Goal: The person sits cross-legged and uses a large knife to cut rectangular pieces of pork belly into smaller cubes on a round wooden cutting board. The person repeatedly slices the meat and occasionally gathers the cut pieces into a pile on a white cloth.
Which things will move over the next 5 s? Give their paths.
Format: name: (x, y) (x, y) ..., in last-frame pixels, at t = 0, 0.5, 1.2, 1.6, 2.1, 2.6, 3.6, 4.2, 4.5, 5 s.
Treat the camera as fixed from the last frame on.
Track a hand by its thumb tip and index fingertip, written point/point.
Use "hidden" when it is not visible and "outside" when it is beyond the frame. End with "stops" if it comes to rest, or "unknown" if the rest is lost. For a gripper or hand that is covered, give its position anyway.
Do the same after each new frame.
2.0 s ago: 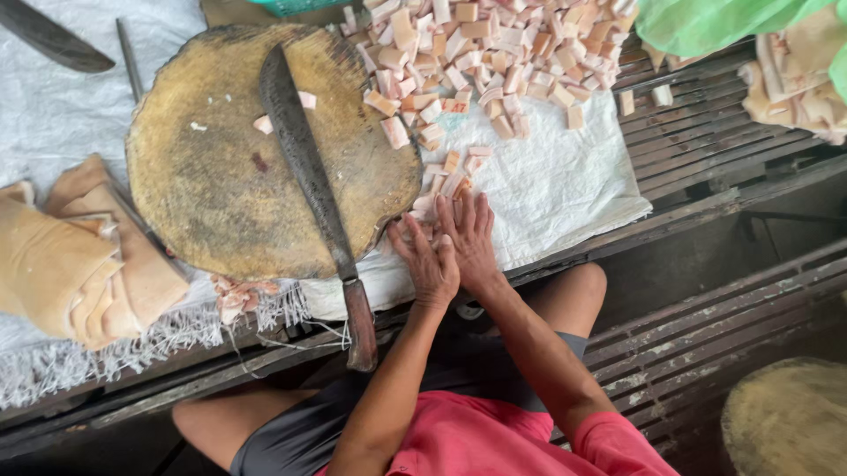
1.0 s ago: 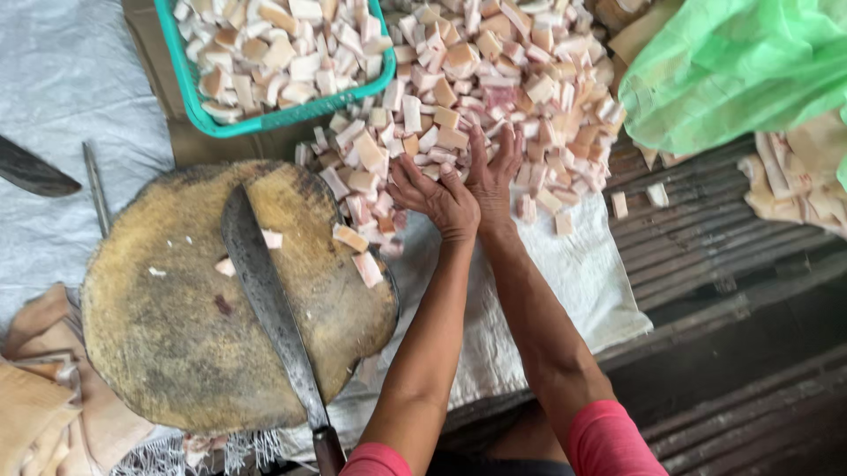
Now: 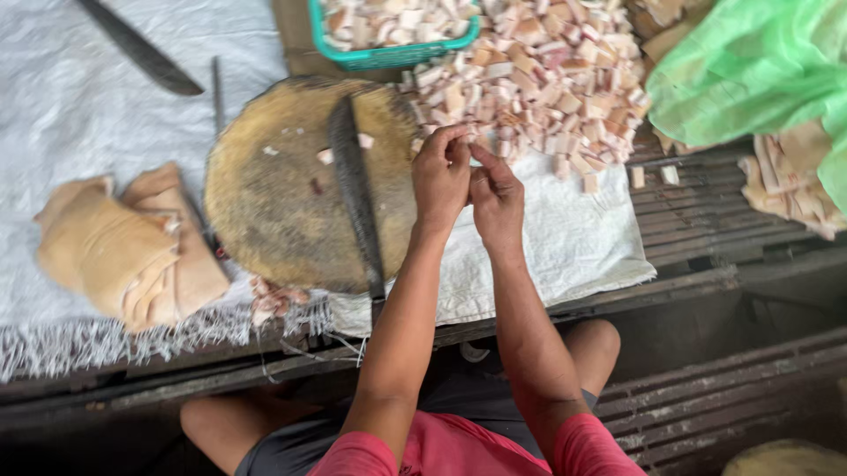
large knife with wooden handle: (360, 212) (360, 212) (360, 212) (360, 212) (360, 212) (360, 212) (359, 219) (415, 217) (376, 260) (494, 202)
pale slab of pork skin: (103, 245) (103, 245) (41, 270) (20, 284) (19, 279) (305, 247) (335, 259) (341, 234) (324, 233) (317, 233)
left hand: (463, 143)/(462, 132) (273, 202)/(272, 193) (146, 273)/(103, 256) (81, 277)/(62, 276) (32, 271)/(36, 266) (267, 235)/(265, 231) (306, 256)/(296, 241) (303, 232)/(303, 227) (343, 267)/(281, 240) (340, 278)/(280, 251)
right hand: (477, 178)/(470, 155) (309, 249)/(305, 218) (134, 234)/(138, 230) (98, 264)/(108, 236) (107, 275)/(109, 243) (365, 297)/(396, 261) (409, 269)/(413, 254) (461, 299)/(462, 288) (425, 321)/(430, 309) (484, 317)/(515, 281)

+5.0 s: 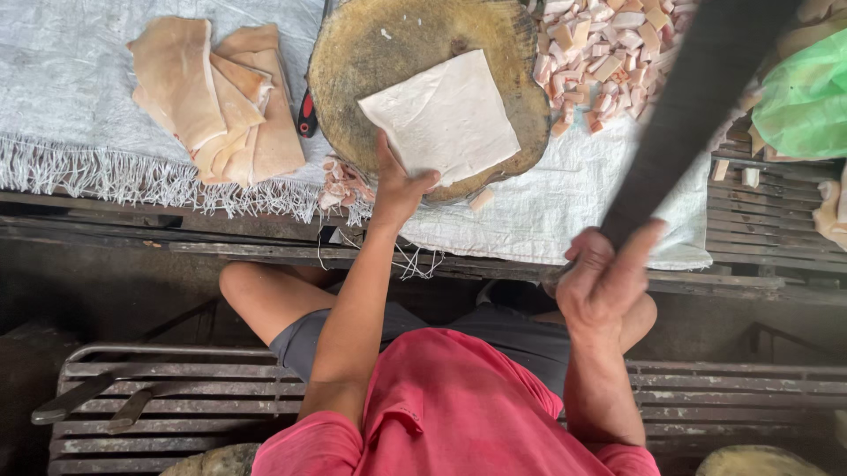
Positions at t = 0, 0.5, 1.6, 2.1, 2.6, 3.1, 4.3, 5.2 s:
large knife with wooden handle: (682, 126) (492, 187) (468, 173) (527, 170) (502, 150) (531, 159) (503, 137) (541, 145)
pale slab of pork skin: (441, 119) (443, 134) (407, 182) (475, 145) (456, 162) (459, 160) (453, 158) (495, 147)
left hand: (436, 176)/(380, 132) (422, 188)/(379, 142) (402, 212)/(381, 174) (432, 157)/(436, 145) (422, 159)/(412, 158) (421, 160)/(415, 161) (426, 155)/(411, 144) (460, 157)/(463, 142)
right hand: (597, 247)/(646, 220) (516, 268)/(525, 232) (502, 262)/(500, 219) (533, 229)/(543, 192) (520, 249)/(526, 213) (535, 248)/(545, 210) (519, 248)/(534, 208) (533, 242)/(554, 203)

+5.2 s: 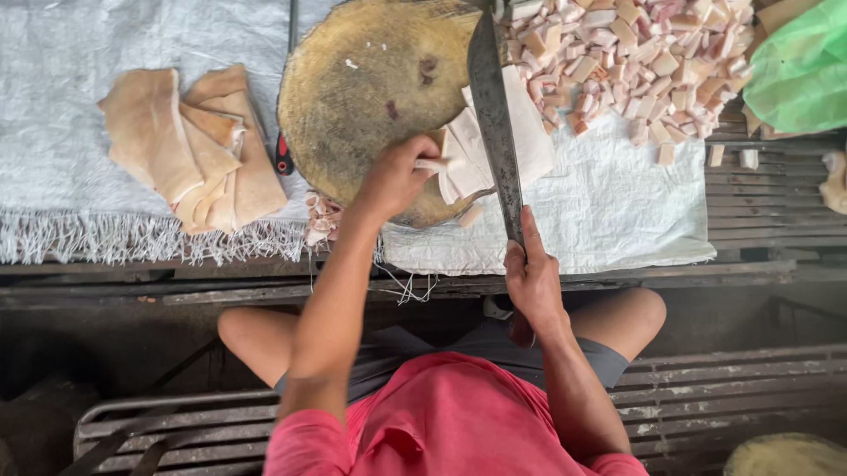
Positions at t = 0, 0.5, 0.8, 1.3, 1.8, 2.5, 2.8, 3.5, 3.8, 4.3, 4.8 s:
large knife with wooden handle: (500, 159) (528, 175) (526, 174) (484, 142) (505, 131) (494, 167) (479, 157) (554, 136) (457, 185) (537, 147) (573, 149)
pale slab of pork skin: (463, 161) (476, 157) (476, 153) (394, 96) (357, 59) stops
rectangular half slab of pork skin: (527, 126) (527, 126) (527, 126) (527, 126) (527, 126) (438, 160) (418, 184) (424, 184) (433, 185) (433, 184) (431, 179)
left hand: (431, 173)/(432, 159) (431, 173)/(475, 143) (437, 180)/(480, 145) (398, 129)/(403, 84) (476, 79)/(460, 33) (419, 179)/(400, 161) (404, 203)/(383, 192) (405, 202)/(395, 203) (403, 203)/(401, 203) (406, 199)/(398, 205) (404, 206)/(383, 197)
right hand: (514, 250)/(530, 208) (525, 242)/(546, 206) (521, 239)/(542, 204) (487, 209)/(503, 167) (500, 206)/(523, 163) (506, 251)/(521, 211) (511, 264)/(521, 223) (557, 259)/(583, 220) (496, 282)/(491, 241) (520, 274)/(533, 240) (543, 275)/(571, 245)

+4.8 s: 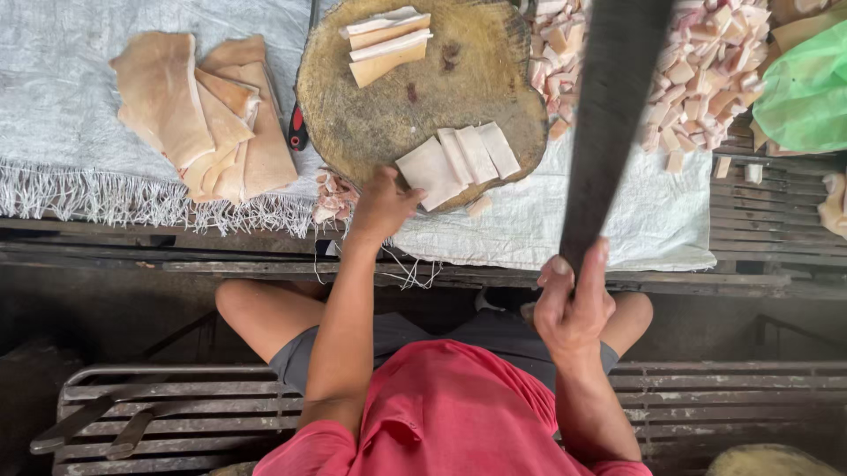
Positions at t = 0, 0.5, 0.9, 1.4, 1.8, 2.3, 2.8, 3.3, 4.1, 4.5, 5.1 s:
large knife with wooden handle: (606, 145) (527, 168) (563, 173) (545, 177) (529, 168) (508, 185) (516, 181) (565, 149) (524, 173) (478, 183) (566, 188)
rectangular half slab of pork skin: (458, 164) (482, 155) (512, 155) (498, 156) (420, 39) (422, 41) (411, 86) stops
short pork skin strip: hidden hidden hidden hidden hidden hidden (464, 169) (458, 175) (453, 186) (448, 186) hidden
left hand: (423, 190)/(402, 179) (437, 194)/(440, 142) (432, 197)/(529, 145) (444, 197)/(483, 162) (395, 91)/(408, 40) (413, 63)/(406, 45) (472, 173)/(464, 157) (435, 199)/(437, 173) (441, 204)/(438, 187) (439, 205)/(437, 188) (380, 107)/(374, 71)
right hand: (561, 270)/(595, 241) (531, 256)/(548, 217) (553, 244)/(575, 210) (539, 236)/(559, 204) (525, 233)/(545, 198) (509, 230)/(524, 196) (522, 251)/(537, 211) (545, 266)/(568, 233) (541, 281)/(558, 242) (513, 289)/(517, 249) (565, 256)/(581, 223)

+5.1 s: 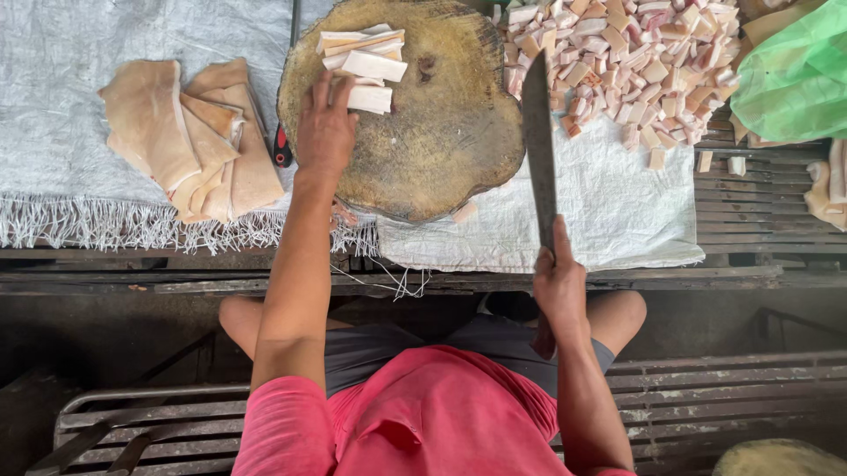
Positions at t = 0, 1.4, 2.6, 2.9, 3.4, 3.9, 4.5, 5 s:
large knife with wooden handle: (543, 185) (478, 177) (457, 197) (514, 176) (520, 196) (514, 155) (532, 159) (510, 156)
short pork skin strip: (367, 99) (437, 187) hidden hidden hidden hidden hidden hidden
short pork skin strip: hidden hidden hidden hidden (376, 105) (434, 177) stops
short pork skin strip: hidden hidden (366, 110) (366, 116) (361, 129) stops
left hand: (355, 114)/(348, 79) (419, 190)/(420, 183) (352, 123)/(344, 87) (360, 134)/(351, 119) (369, 124)/(364, 114) (414, 180)/(410, 166) (421, 181)/(418, 173) (426, 177)/(421, 171)
right hand: (545, 253)/(560, 219) (510, 274)/(515, 234) (497, 287)/(501, 246) (527, 254)/(540, 216) (525, 264)/(542, 227) (526, 266)/(545, 228) (532, 273)/(554, 242) (518, 280)/(536, 246)

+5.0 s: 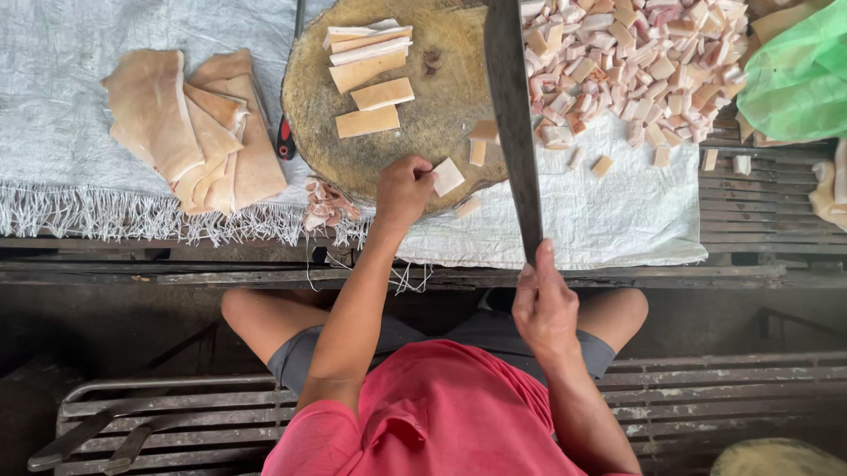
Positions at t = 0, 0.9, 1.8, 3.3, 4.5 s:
large knife with wooden handle: (517, 152) (525, 179) (504, 163) (467, 178) (508, 153)
short pork skin strip: (367, 122) (394, 147) (449, 172) (434, 181) hidden
short pork skin strip: (381, 94) (381, 94) (381, 94) (381, 94) (443, 176)
left hand: (433, 174)/(428, 168) (386, 168)/(381, 148) (436, 190)/(440, 165) (376, 136)/(371, 107) (415, 202)/(424, 177)
right hand: (525, 275)/(543, 241) (534, 253)/(545, 217) (526, 261)/(541, 224) (502, 286)/(510, 244) (518, 263)/(526, 225)

